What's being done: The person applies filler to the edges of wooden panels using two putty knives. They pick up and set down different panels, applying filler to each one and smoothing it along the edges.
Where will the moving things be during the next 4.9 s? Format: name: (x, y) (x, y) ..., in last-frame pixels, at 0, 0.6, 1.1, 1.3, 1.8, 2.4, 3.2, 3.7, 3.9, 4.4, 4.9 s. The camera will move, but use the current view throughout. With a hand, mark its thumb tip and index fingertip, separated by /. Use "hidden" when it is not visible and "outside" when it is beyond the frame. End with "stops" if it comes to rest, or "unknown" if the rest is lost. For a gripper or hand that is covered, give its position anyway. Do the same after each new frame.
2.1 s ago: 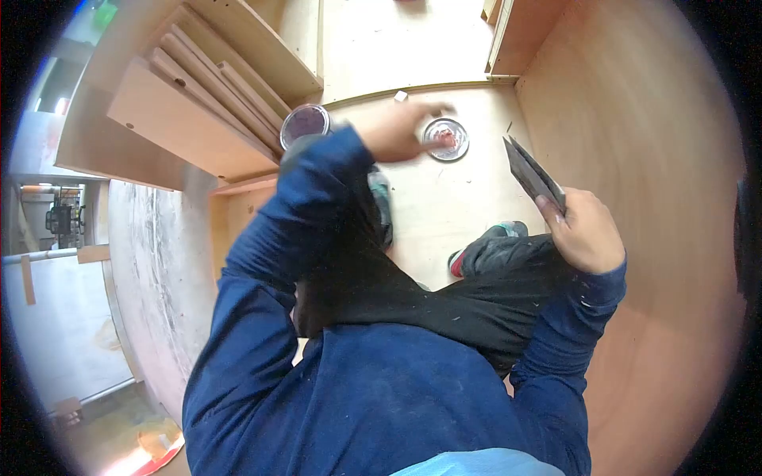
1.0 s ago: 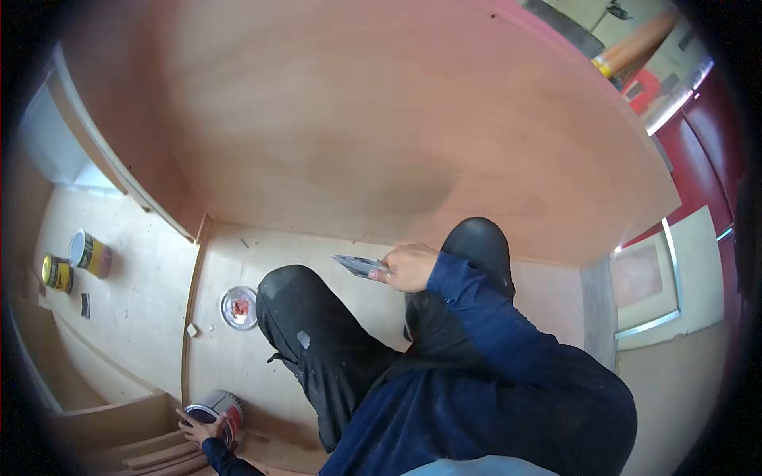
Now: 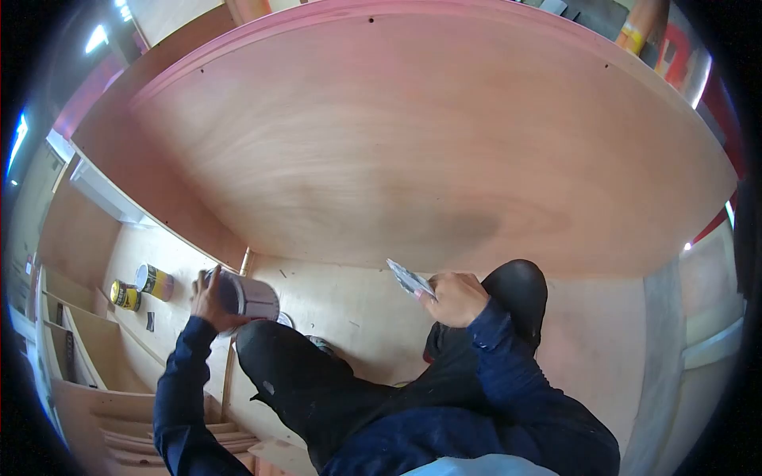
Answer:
open red-labelled filler can: (248, 299) (395, 283) (452, 275) (473, 278) (530, 288) (530, 288) hidden hidden hidden hidden hidden
round metal lid with red hardener: (285, 321) hidden hidden hidden hidden hidden hidden (301, 314) (300, 316) (336, 290) (351, 270)
wide metal putty blade: (408, 281) (406, 282) (434, 264) (462, 264) (480, 260) (421, 267) (435, 257) (401, 273) (401, 270) (404, 271) (401, 228)
narrower metal putty blade: (412, 276) (409, 282) (437, 263) (467, 264) (489, 261) (443, 261) (444, 249) (403, 268) (403, 265) (407, 266) (425, 217)
left hand: (245, 322)/(217, 266) (374, 304)/(396, 261) (436, 305)/(467, 266) (460, 306)/(490, 272) (509, 292)/(529, 277) (340, 275)/(347, 255) (301, 274)/(290, 283) (282, 301)/(275, 319) (282, 292)/(280, 310) (318, 268)/(311, 286) (359, 203)/(373, 218)
right hand: (420, 296)/(435, 298) (416, 296)/(415, 292) (442, 278)/(437, 278) (473, 277)/(459, 282) (498, 274)/(467, 269) (447, 288)/(437, 272) (443, 267)/(442, 265) (405, 277)/(412, 280) (403, 274)/(410, 277) (406, 274)/(421, 275) (420, 233)/(416, 239)

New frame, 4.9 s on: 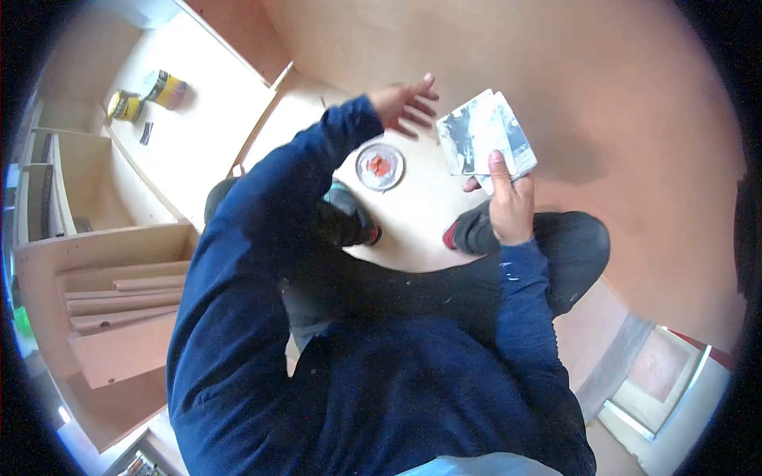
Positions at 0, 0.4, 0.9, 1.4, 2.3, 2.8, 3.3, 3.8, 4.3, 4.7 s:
wide metal putty blade: (472, 134) (445, 94) (433, 128) (440, 125) (455, 157) (434, 126) (428, 127) (446, 116) (444, 121) (454, 127)
narrower metal putty blade: (507, 139) (493, 123) (494, 144) (488, 141) (489, 155) (426, 160) (500, 146) (478, 162) (512, 144) (514, 140)
left hand: (432, 78)/(437, 102) (427, 103)/(426, 99) (434, 120)/(425, 105) (438, 113)/(436, 110) (449, 125)/(444, 125) (431, 141)/(445, 145) (430, 105)/(438, 134) (451, 120)/(447, 109) (448, 121)/(441, 106) (456, 125)/(445, 113)
right hand: (492, 154)/(481, 156) (484, 136)/(471, 131) (486, 152)/(490, 143) (476, 142)/(478, 133) (488, 158)/(491, 122) (433, 192)/(414, 160) (501, 149)/(507, 130) (488, 151)/(490, 149) (524, 145)/(533, 149) (515, 148)/(525, 147)

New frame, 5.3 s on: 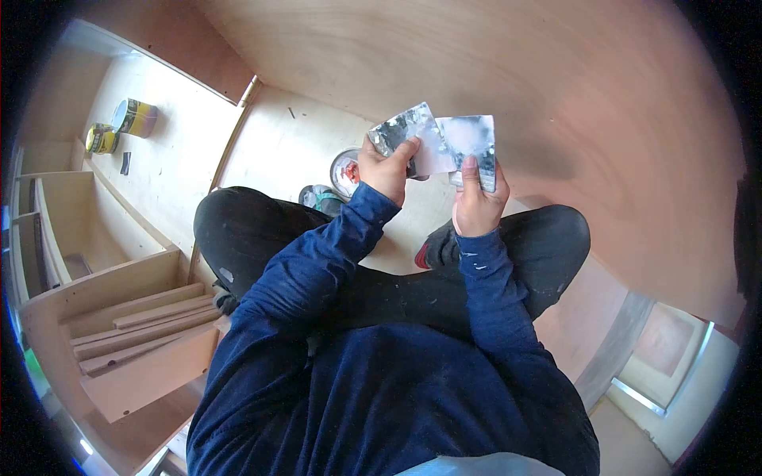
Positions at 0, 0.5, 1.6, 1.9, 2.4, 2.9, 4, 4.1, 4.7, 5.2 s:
wide metal putty blade: (412, 140) (389, 107) (396, 127) (416, 150) (402, 125) (407, 136) (393, 113) (393, 114) (395, 123) (406, 129)
narrower metal putty blade: (468, 150) (450, 166) (439, 151) (477, 143) (384, 183) (498, 145) (452, 162) (448, 158) (471, 150) (470, 187)
left hand: (414, 140)/(399, 126) (395, 109)/(377, 97) (395, 130)/(397, 110) (423, 157)/(423, 137) (400, 159)/(419, 151) (395, 122)/(412, 123) (405, 119)/(403, 109) (404, 121)/(403, 108) (397, 127)/(396, 118) (409, 129)/(403, 122)
right hand: (464, 164)/(469, 149) (452, 179)/(448, 146) (432, 157)/(426, 141) (474, 162)/(473, 116) (396, 207)/(369, 194) (508, 144)/(495, 137) (459, 153)/(469, 153) (454, 150)/(464, 150) (468, 153)/(483, 150) (474, 199)/(483, 184)

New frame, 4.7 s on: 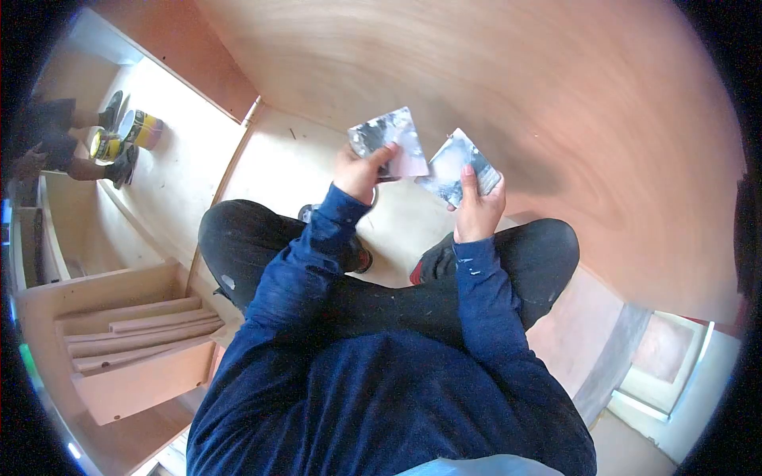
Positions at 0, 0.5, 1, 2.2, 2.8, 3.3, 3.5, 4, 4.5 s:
wide metal putty blade: (389, 144) (400, 150) (396, 152) (369, 170) (356, 171) (360, 162) (393, 147) (523, 152) (538, 125)
narrower metal putty blade: (460, 169) (456, 200) (457, 189) (582, 254) (575, 236) (565, 244) (581, 252) (630, 258) (601, 150)
left hand: (392, 148)/(391, 140) (402, 150)/(398, 144) (396, 154)/(390, 147) (370, 165)/(362, 155) (355, 169)/(349, 161) (345, 152)/(347, 144) (384, 139)/(386, 131) (519, 141)/(524, 137) (522, 111)/(533, 106)
right hand: (457, 172)/(472, 168) (460, 210)/(468, 196) (461, 199)/(473, 189) (584, 261)/(594, 251) (564, 237)/(561, 236) (566, 254)/(565, 246) (582, 259)/(583, 250) (634, 265)/(635, 260) (600, 168)/(610, 141)

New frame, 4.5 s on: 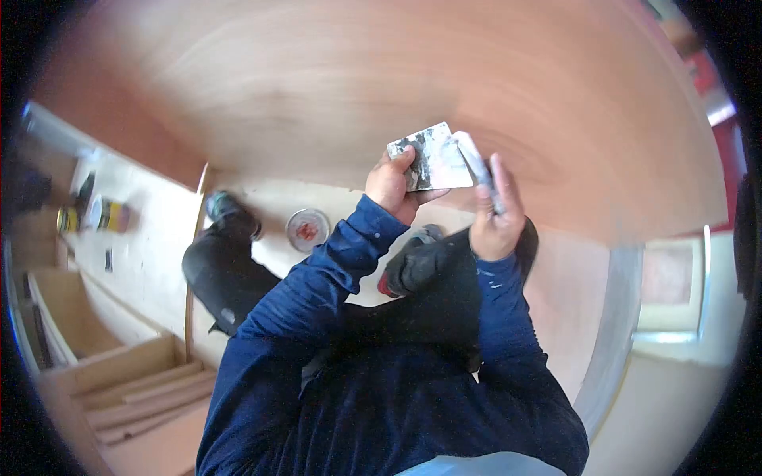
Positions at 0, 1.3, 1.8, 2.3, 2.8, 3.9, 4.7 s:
wide metal putty blade: (429, 159) (326, 212) (280, 205) hidden hidden (207, 168) (200, 188)
narrower metal putty blade: (479, 170) (371, 174) (371, 242) (320, 228) hidden (322, 226) (324, 223)
left hand: (410, 154)/(422, 144) (307, 209)/(321, 198) (262, 204)/(277, 189) (203, 169)/(200, 159) unknown
right hand: (480, 186)/(487, 160) (393, 177)/(385, 165) (383, 242)/(373, 240) (332, 229)/(310, 226) unknown

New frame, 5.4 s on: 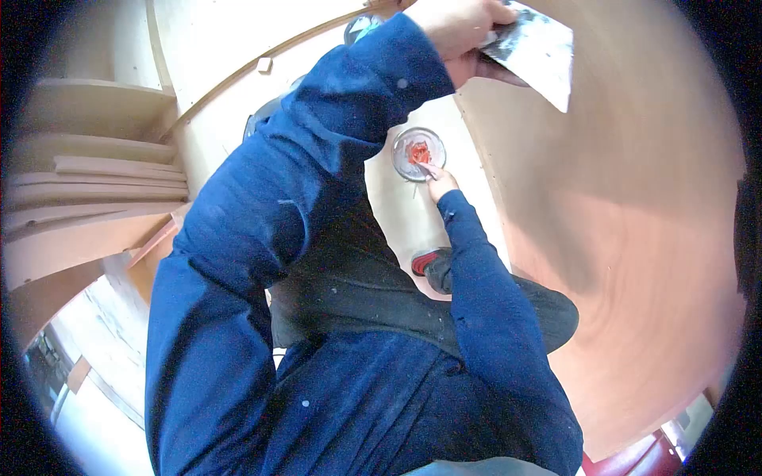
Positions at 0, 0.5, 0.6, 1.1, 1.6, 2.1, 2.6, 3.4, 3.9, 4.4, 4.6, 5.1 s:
wide metal putty blade: (533, 50) (524, 61) (532, 71) (553, 122) (548, 118) (548, 120) (551, 123) (549, 128) (555, 137) (566, 140) (563, 138) (559, 149)
narrower metal putty blade: (427, 170) (504, 139) (551, 139) (609, 193) (609, 195) (609, 198) (608, 199) (598, 198) (590, 202) (590, 189) (587, 187) (585, 202)
left hand: (521, 25)/(521, 25) (512, 30)/(522, 25) (527, 48)/(530, 37) (547, 90)/(564, 92) (541, 90)/(552, 87) (541, 91)/(552, 90) (543, 93)/(554, 94) (547, 105)/(548, 109) (557, 119)/(558, 110) (567, 125)/(567, 115) (562, 126)/(564, 116) (562, 133)/(563, 121)
right hand: (433, 182)/(427, 169) (520, 148)/(520, 123) (559, 157)/(560, 130) (629, 227)/(629, 173) (627, 232)/(626, 175) (632, 246)/(628, 180) (632, 244)/(628, 180) (588, 203)/(609, 181) (571, 228)/(591, 193) (579, 221)/(599, 188) (571, 220)/(589, 185) (569, 224)/(588, 190)

